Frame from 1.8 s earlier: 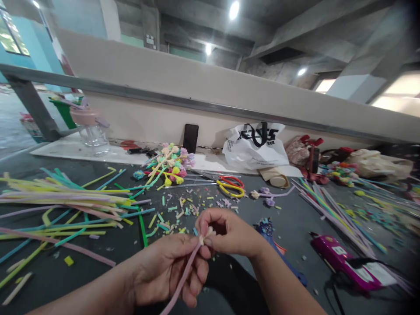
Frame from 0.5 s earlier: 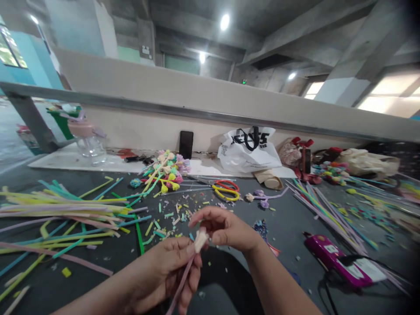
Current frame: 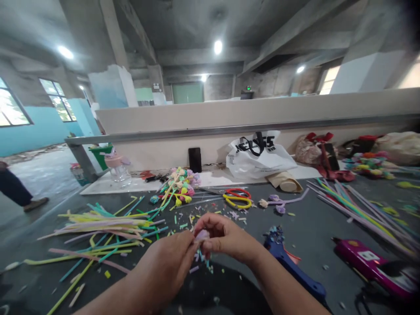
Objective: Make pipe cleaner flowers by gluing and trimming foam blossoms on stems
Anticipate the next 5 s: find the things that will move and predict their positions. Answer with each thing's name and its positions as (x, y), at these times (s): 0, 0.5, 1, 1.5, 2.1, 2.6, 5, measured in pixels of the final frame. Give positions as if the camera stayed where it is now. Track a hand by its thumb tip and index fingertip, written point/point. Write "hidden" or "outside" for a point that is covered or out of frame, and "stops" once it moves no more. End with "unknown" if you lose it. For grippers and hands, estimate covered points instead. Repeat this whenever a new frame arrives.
pink pipe cleaner flower with pastel blossom: (199, 239) (193, 248) (191, 255) (182, 253) (168, 235) (172, 238) (175, 242)
left hand: (198, 249)/(199, 257) (168, 244)/(173, 237) (193, 253)/(192, 268) (182, 248)/(185, 261) (171, 233)/(174, 239) (173, 238)/(175, 245) (175, 240)/(175, 252)
right hand: (204, 248)/(198, 232) (205, 244)/(206, 236) (192, 261)/(192, 252) (204, 223)/(202, 221) (205, 245)/(205, 245) (199, 237)/(197, 241) unknown

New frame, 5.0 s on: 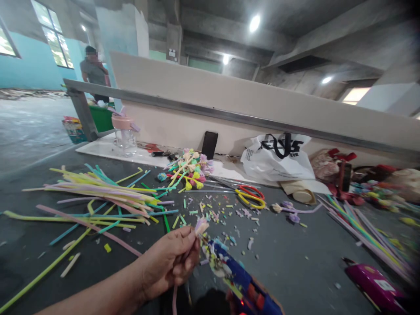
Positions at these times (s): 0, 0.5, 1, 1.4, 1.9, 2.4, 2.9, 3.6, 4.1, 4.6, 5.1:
pink pipe cleaner flower with pastel blossom: (196, 234) (196, 236) (191, 231) (190, 231) (189, 230) (196, 237) (199, 243) (202, 247) (202, 249) (203, 250) (203, 247)
blue hot glue gun: hidden hidden (272, 273) (285, 270) (293, 274) stops
small light blue pipe cleaner piece: hidden hidden hidden hidden hidden (213, 231) (219, 235) (208, 247) (208, 248) (210, 249) (210, 242)
left hand: (196, 233)/(196, 246) (196, 234)/(196, 246) (191, 229)/(192, 242) (191, 230)/(192, 241) (190, 228)/(192, 241) (196, 236)/(197, 246) (199, 239)/(199, 253) (203, 242)/(202, 258) (204, 245)/(201, 261) (204, 248)/(200, 263) (202, 242)/(201, 257)

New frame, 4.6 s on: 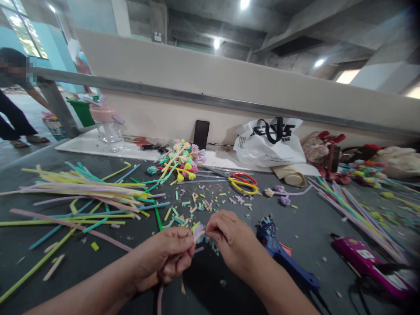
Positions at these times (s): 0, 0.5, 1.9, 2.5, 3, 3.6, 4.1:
left hand: (194, 237)/(191, 252) (192, 232)/(191, 246) (192, 232)/(192, 245) (193, 232)/(192, 246) (193, 235)/(192, 249) (194, 234)/(195, 246) (196, 236)/(200, 252)
right hand: (212, 230)/(211, 237) (205, 236)/(201, 220) (208, 226)/(205, 228) (208, 226)/(206, 232) (209, 225)/(204, 228) (213, 218)/(207, 219) (200, 231)/(197, 223)

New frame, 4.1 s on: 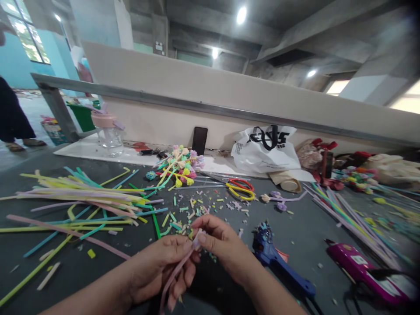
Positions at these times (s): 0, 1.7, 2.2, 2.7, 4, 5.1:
pink pipe cleaner flower with pastel blossom: (192, 249) (186, 250) (185, 250) (181, 237) (169, 214) (169, 214)
blue hot glue gun: (278, 260) (278, 260) (274, 259) hidden (215, 230) (213, 231)
left hand: (193, 242)/(197, 258) (191, 254)/(192, 259) (185, 250)/(190, 260) (182, 239)/(186, 247) (171, 212)/(174, 222) (171, 213)/(172, 223)

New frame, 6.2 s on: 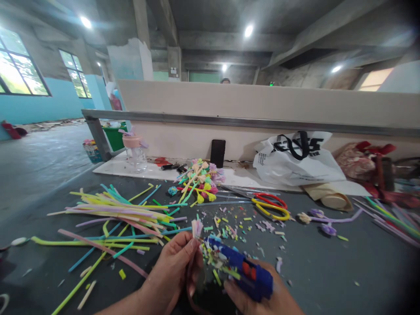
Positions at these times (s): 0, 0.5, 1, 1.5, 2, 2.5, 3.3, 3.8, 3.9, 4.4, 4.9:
pink pipe cleaner flower with pastel blossom: (196, 239) (200, 244) (201, 256) (203, 259) (203, 256) (203, 254) (207, 253) (233, 255) (242, 250) (238, 245) (241, 250)
blue hot glue gun: hidden (269, 243) (345, 281) (359, 304) (366, 305) stops
small pale cream pipe cleaner piece: hidden hidden hidden hidden hidden hidden hidden hidden hidden (252, 222) (247, 243)
left hand: (199, 237)/(198, 252) (201, 242)/(204, 255) (205, 256)/(206, 266) (208, 264)/(208, 272) (207, 261)/(206, 269) (210, 259)/(208, 269) (211, 255)/(210, 266) (236, 253)/(237, 269) (245, 249)/(247, 265) (243, 244)/(241, 258) (245, 247)/(245, 261)

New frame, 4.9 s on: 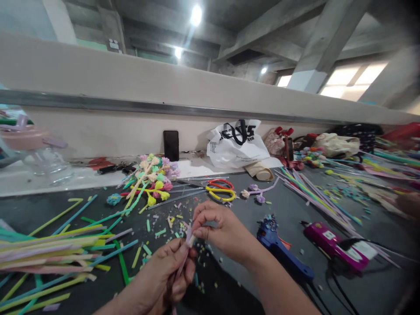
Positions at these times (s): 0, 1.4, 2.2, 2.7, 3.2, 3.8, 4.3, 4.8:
pink pipe cleaner flower with pastel blossom: (187, 248) (189, 255) (191, 256) hidden hidden outside outside outside
small pale cream pipe cleaner piece: (192, 239) (195, 246) (197, 249) hidden hidden hidden hidden hidden
left hand: (191, 242)/(193, 256) (195, 247)/(194, 265) (197, 250)/(196, 268) unknown
right hand: (194, 231)/(194, 235) (194, 234)/(192, 239) (199, 240)/(189, 241) (188, 223)/(181, 221) (141, 254)/(136, 256) (175, 235)/(163, 227) (167, 251)/(165, 259) (153, 246)/(148, 251)

